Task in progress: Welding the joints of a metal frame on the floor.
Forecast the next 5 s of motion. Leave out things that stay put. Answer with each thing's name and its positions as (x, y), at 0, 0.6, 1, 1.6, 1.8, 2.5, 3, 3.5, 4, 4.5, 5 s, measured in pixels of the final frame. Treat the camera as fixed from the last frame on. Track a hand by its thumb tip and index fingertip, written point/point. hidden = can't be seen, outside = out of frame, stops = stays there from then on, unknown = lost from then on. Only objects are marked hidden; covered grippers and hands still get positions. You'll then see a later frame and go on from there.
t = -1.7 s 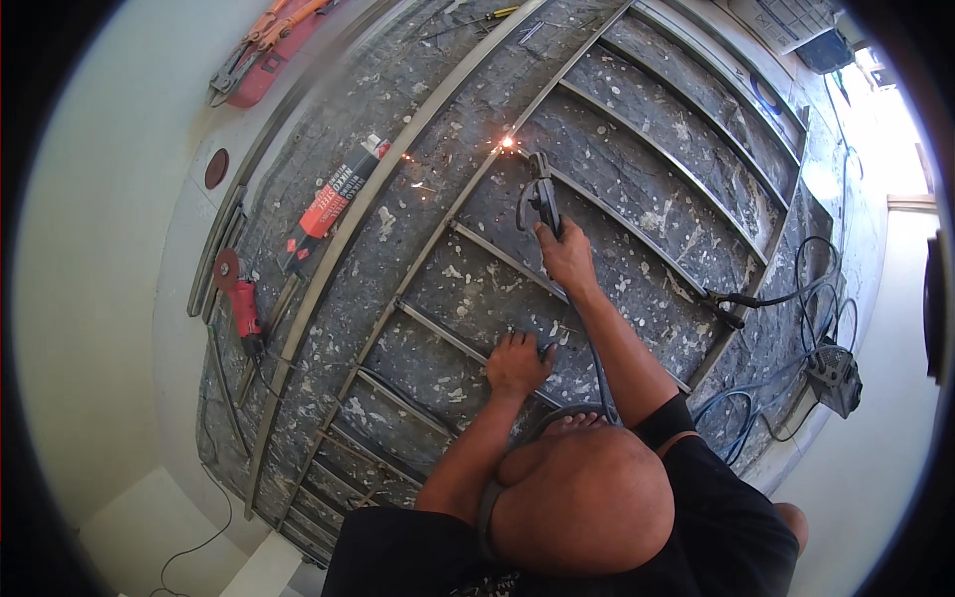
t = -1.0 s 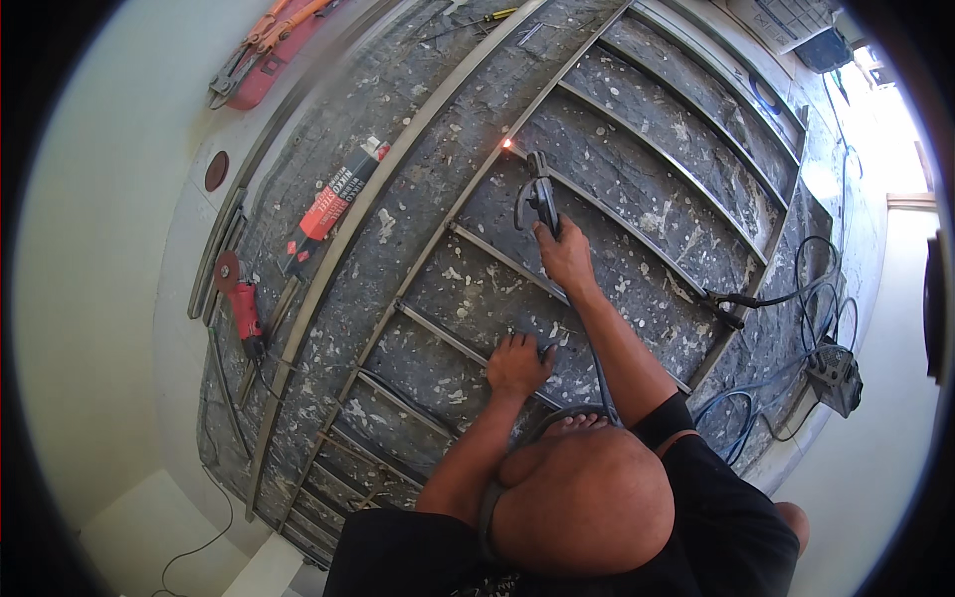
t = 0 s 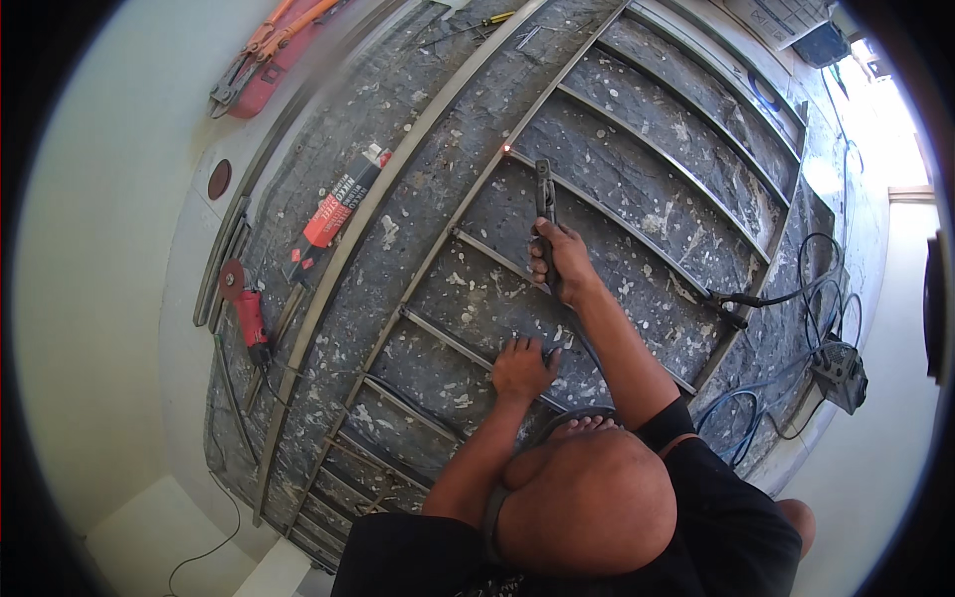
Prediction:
black welding electrode holder: (546, 207) (561, 179) (717, 180) hidden hidden (893, 436) (865, 373) (871, 343) (907, 332) (875, 429) (759, 384)
left hand: (557, 352)/(534, 350) (553, 349)/(530, 347) (551, 349)/(529, 346) (631, 231)/(634, 207) (618, 230)/(610, 220) (644, 288)/(647, 268) (629, 428)/(622, 409) (668, 313)/(665, 289) (651, 239)/(658, 221) (671, 168)/(681, 154) (657, 177)/(661, 171)
right hand: (536, 224)/(538, 239) (551, 221)/(563, 227) (722, 230)/(734, 227) unknown

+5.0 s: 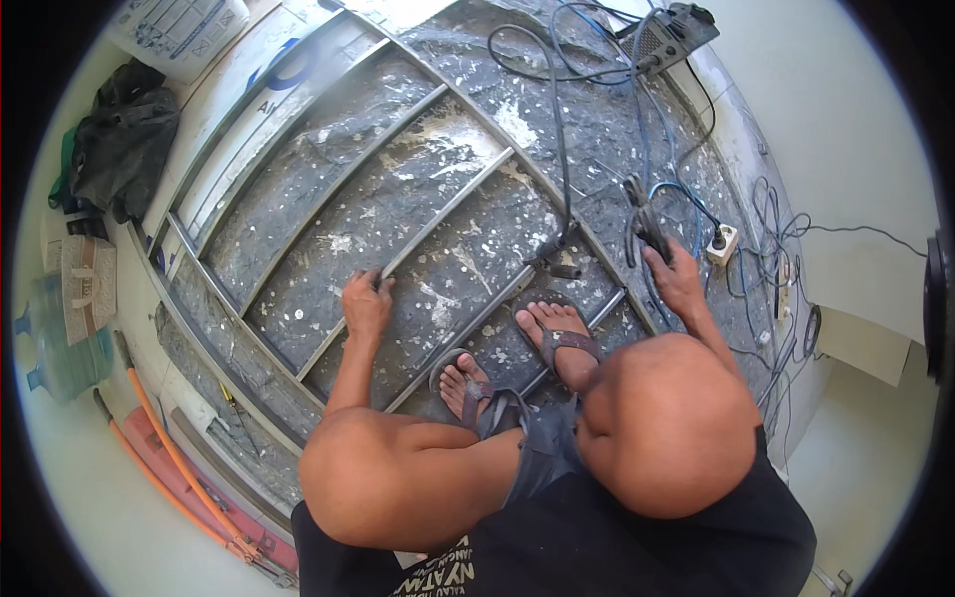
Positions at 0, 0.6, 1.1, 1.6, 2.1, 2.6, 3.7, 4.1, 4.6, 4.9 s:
black welding electrode holder: (648, 222) (638, 192) (600, 206) (571, 197) (570, 197) (572, 199) (571, 208) (570, 196) (569, 199) (589, 184)
right hand: (646, 245)/(654, 245) (637, 213)/(642, 214) (603, 227)/(613, 225) (576, 219)/(589, 219) (575, 219)/(588, 219) (575, 221)/(588, 221) (573, 230)/(585, 223) (573, 218)/(584, 216) (576, 220)/(588, 214) (594, 210)/(601, 209)

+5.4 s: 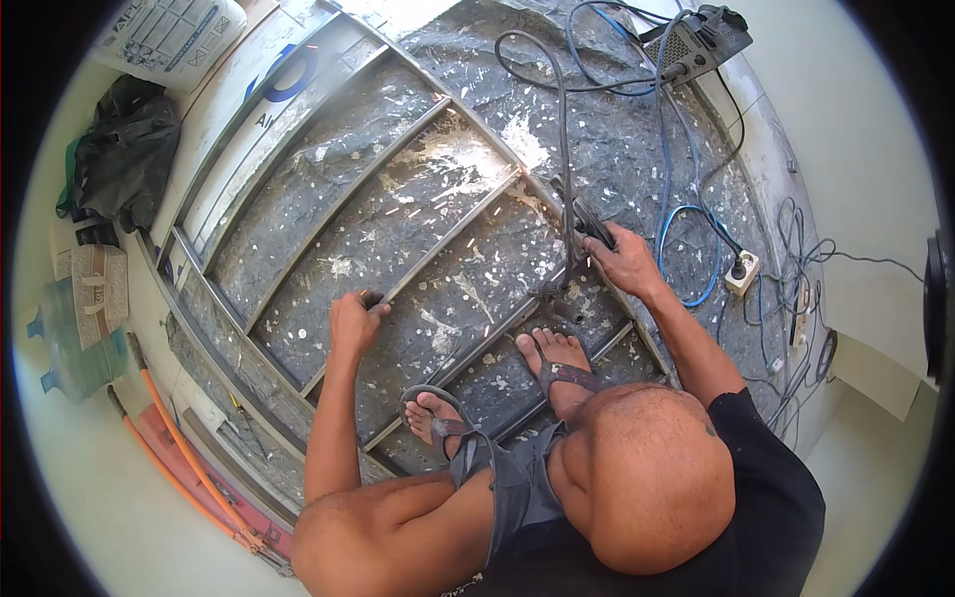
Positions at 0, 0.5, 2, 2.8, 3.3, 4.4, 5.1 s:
black welding electrode holder: (585, 216) (588, 219) (587, 219) (587, 221) (586, 220) (615, 189) (591, 214)
right hand: (587, 241)/(596, 235) (589, 243)/(593, 256) (588, 243)/(596, 236) (588, 243)/(595, 235) (586, 244)/(596, 238) (620, 212)/(631, 205) (592, 235)/(604, 234)

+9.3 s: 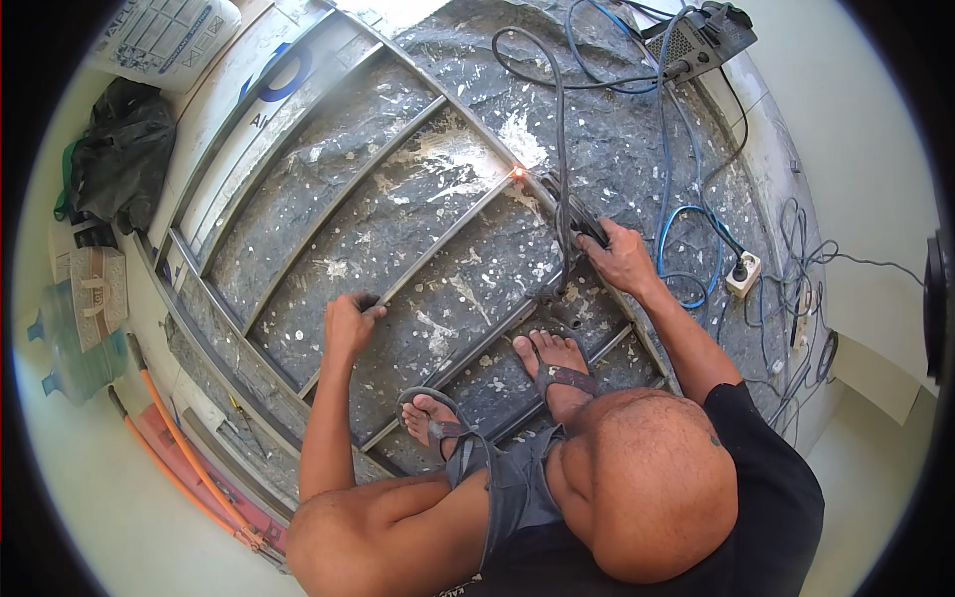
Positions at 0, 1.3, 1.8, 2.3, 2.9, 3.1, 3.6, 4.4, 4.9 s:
black welding electrode holder: (579, 212) (582, 213) (578, 212) (576, 213) (580, 213) (577, 212) (576, 212) (611, 172) (586, 218)
right hand: (582, 238)/(599, 239) (584, 237)/(598, 235) (580, 238)/(596, 236) (580, 238)/(595, 237) (581, 237)/(599, 238) (580, 238)/(597, 238) (578, 238)/(594, 238) (609, 207)/(621, 203) (589, 237)/(604, 234)

